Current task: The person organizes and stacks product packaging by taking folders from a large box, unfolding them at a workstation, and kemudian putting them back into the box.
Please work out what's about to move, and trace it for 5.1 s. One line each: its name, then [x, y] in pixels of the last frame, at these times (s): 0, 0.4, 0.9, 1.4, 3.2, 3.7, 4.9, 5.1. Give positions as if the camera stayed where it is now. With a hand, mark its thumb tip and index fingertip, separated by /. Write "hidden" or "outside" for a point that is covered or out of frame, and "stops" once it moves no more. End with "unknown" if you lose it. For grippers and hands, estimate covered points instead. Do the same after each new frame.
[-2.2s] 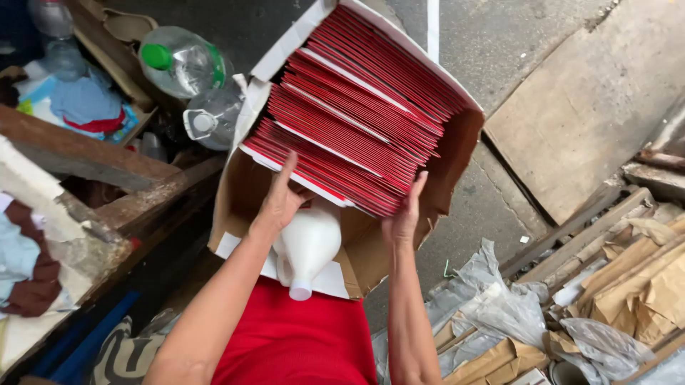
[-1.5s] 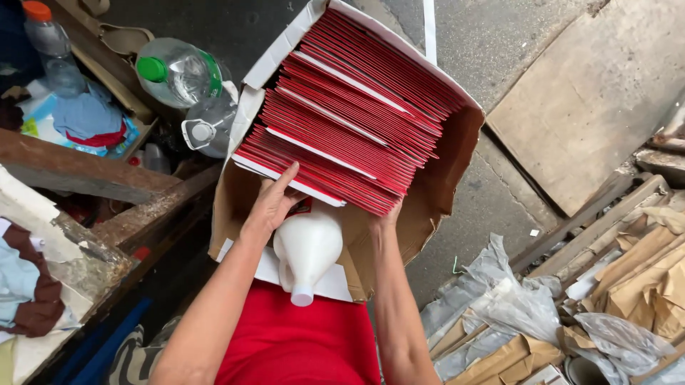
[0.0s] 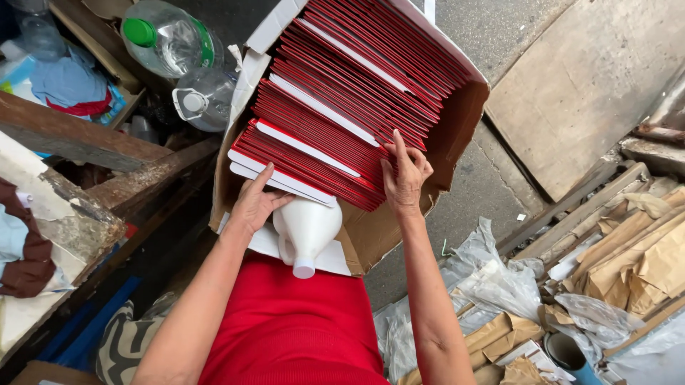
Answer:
stack of flat red cartons: [308, 167] [306, 166] [321, 187] stops
left hand: [271, 165]/[279, 164] [268, 169]/[273, 163] [263, 221]/[265, 207] outside/[198, 355] outside outside outside outside
right hand: [384, 161]/[401, 133] [385, 162]/[415, 125] [410, 191]/[427, 169] [166, 382]/[152, 339] outside outside unknown

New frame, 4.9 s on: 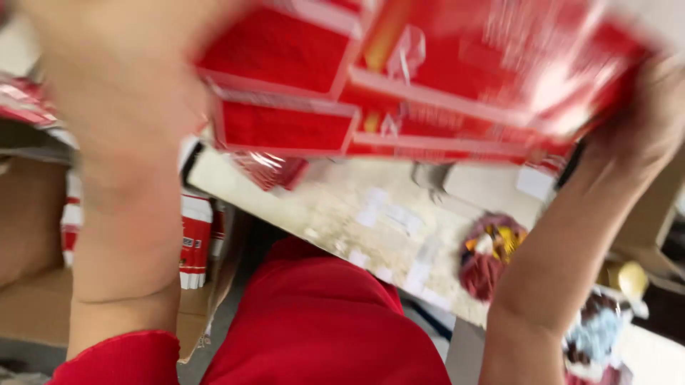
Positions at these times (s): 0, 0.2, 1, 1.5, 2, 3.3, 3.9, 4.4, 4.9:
stack of flat red Pyristat cartons: [417, 75] [436, 138] [392, 175] [392, 182] [392, 187] [394, 195] [392, 198] [395, 191] [398, 184]
left hand: [333, 68]/[323, 44] [360, 141]/[366, 114] [340, 193]/[327, 119] [340, 194]/[329, 128] [337, 197]/[331, 136] [358, 194]/[338, 136] [349, 191]/[338, 143] [347, 197]/[339, 151] [348, 200]/[338, 164]

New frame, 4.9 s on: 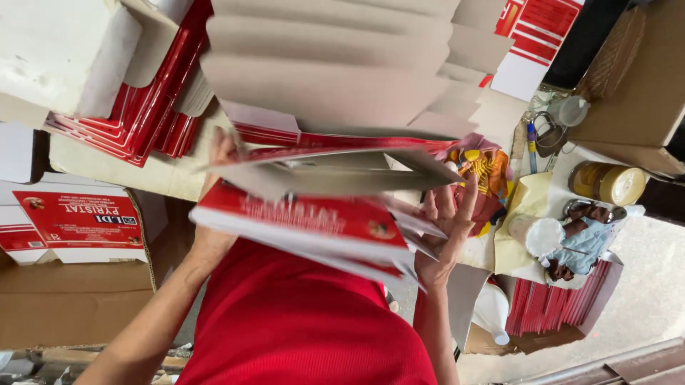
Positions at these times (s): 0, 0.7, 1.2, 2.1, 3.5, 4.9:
stack of flat red Pyristat cartons: [326, 166] [334, 159] [332, 141] [342, 220] outside [507, 344]
left hand: [258, 200]/[238, 156] [257, 228]/[227, 166] [259, 174]/[214, 130] [274, 200]/[263, 151] outside [516, 281]/[496, 276]
right hand: [472, 227]/[481, 180] [476, 263]/[456, 223] [494, 153]/[537, 122] [451, 283]/[464, 232] outside [502, 335]/[520, 322]

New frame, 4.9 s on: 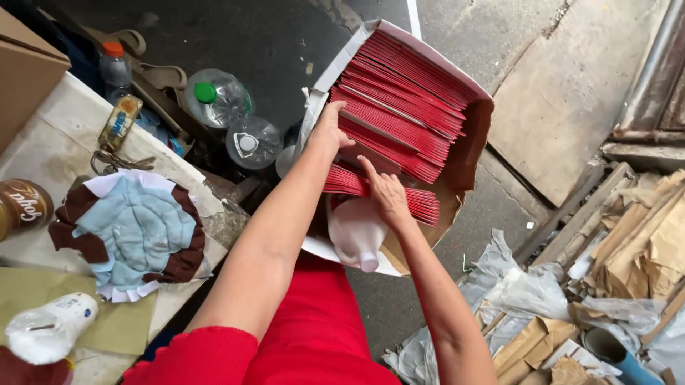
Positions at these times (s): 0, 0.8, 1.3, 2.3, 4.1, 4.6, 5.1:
stack of flat red Pyristat cartons: [380, 192] [362, 126] stops
black and cream patterned stool: hidden outside outside outside hidden hidden [179, 353]
left hand: [345, 100]/[339, 110] [205, 326]/[241, 274] outside outside unknown
right hand: [371, 188]/[366, 156] [271, 328]/[271, 312] outside outside outside unknown

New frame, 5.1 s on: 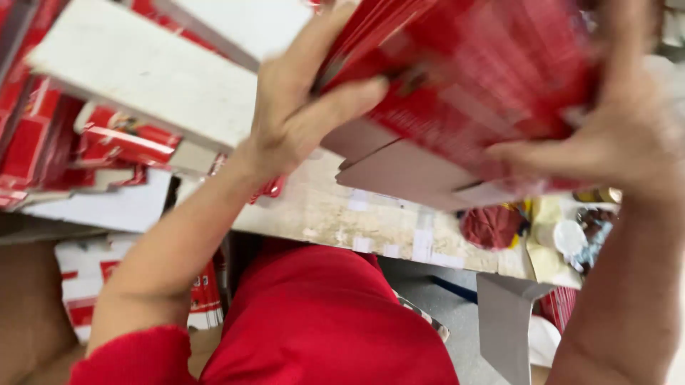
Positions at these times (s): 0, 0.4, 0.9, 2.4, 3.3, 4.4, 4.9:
stack of flat red Pyristat cartons: [455, 96] [450, 152] [468, 157] [391, 175] [398, 170] [403, 166] [403, 162]
left hand: [362, 105]/[363, 39] [374, 157]/[351, 87] [369, 156]/[366, 136] [313, 137]/[320, 140] [330, 131]/[335, 125] [335, 136]/[342, 127] [346, 151]/[344, 135]
right hand: [496, 153]/[570, 15] [441, 169]/[467, 115] [548, 187]/[567, 171] [472, 183]/[490, 159] [493, 188]/[508, 175] [492, 188]/[501, 177] [484, 195]/[499, 181]

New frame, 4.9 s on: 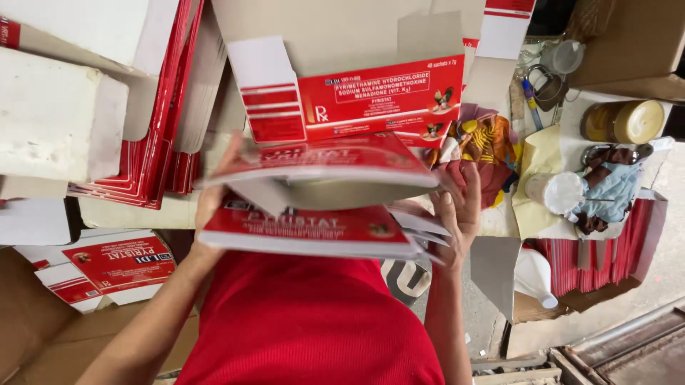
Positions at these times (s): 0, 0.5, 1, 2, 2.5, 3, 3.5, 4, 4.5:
stack of flat red Pyristat cartons: [332, 171] [334, 156] [337, 139] [352, 77] [354, 208] [324, 200] [316, 203] [411, 223] outside
left hand: [236, 187]/[240, 147] [203, 181]/[224, 145] [198, 207]/[222, 163] [288, 70]/[205, 10] [283, 198]/[268, 165] [271, 206]/[271, 157] [260, 177]/[258, 153] [247, 158]/[242, 137] outside
right hand: [448, 197]/[474, 169] [445, 202]/[479, 169] [457, 212]/[489, 183] [490, 37]/[519, 20] [476, 259]/[589, 225] [343, 210]/[388, 121] [315, 197]/[360, 139] [424, 305]/[423, 236] outside

